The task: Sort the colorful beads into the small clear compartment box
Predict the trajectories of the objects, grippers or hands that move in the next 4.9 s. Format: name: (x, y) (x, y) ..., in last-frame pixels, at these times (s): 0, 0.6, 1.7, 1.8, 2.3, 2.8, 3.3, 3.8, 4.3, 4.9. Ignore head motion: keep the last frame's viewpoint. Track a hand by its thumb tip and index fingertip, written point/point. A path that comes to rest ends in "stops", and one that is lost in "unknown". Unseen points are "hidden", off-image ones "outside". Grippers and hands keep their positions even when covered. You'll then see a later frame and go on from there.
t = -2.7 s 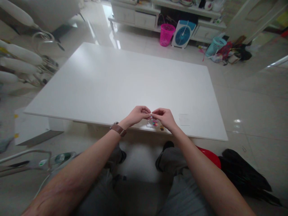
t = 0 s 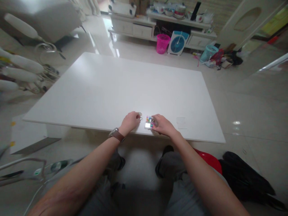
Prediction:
small metal ring: hidden hidden (137, 114) (137, 114) (138, 114) (143, 116) hidden hidden hidden hidden
left hand: (138, 120)/(140, 119) (143, 120)/(142, 121) (135, 117)/(137, 112) (135, 117)/(136, 114) (137, 115)/(137, 116) (142, 115)/(142, 117) (150, 121)/(148, 123) (144, 119)/(145, 120) (141, 117)/(143, 117) (133, 115)/(135, 114)
right hand: (153, 128)/(151, 119) (153, 128)/(151, 119) (153, 128)/(151, 119) (153, 128)/(151, 119) (152, 128)/(151, 119) (151, 126)/(151, 117) (149, 120)/(148, 120) (150, 123)/(149, 124) (150, 124)/(148, 125) (148, 126)/(148, 118)

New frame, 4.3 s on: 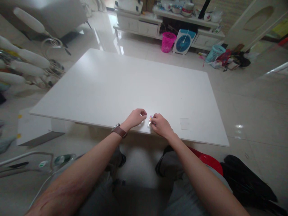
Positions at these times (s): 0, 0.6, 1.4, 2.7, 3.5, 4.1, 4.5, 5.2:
small metal ring: (143, 113) (143, 113) (143, 114) (146, 116) (149, 117) (150, 116) hidden hidden
left hand: (145, 116)/(147, 116) (137, 113)/(138, 112) (143, 116)/(145, 117) (146, 117)/(145, 118) (150, 119)/(151, 120) (150, 117)/(150, 117) (148, 118)/(149, 119) (149, 122)/(151, 123)
right hand: (153, 123)/(151, 124) (151, 125)/(151, 117) (152, 126)/(150, 118) (151, 125)/(151, 118) (157, 115)/(157, 114) (154, 118)/(153, 118) (152, 124)/(150, 124) (156, 119)/(154, 120)

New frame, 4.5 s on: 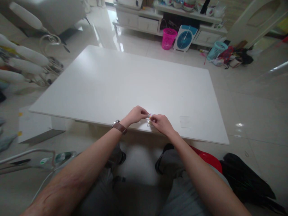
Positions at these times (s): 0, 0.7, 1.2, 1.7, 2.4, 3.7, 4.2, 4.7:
left hand: (147, 116)/(149, 117) (149, 120)/(151, 121) (144, 114)/(145, 114) (140, 113)/(141, 113) (141, 117)/(140, 119) (149, 115)/(150, 113) (148, 115)/(149, 112) (153, 116)/(152, 116)
right hand: (151, 122)/(150, 122) (156, 117)/(154, 118) (153, 123)/(151, 123) (152, 125)/(152, 128) (156, 117)/(155, 120) (159, 118)/(158, 118) stops

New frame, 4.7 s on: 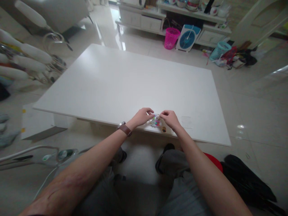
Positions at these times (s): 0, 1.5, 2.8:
left hand: (155, 115)/(154, 115) (153, 115)/(153, 115) (151, 123)/(154, 125)

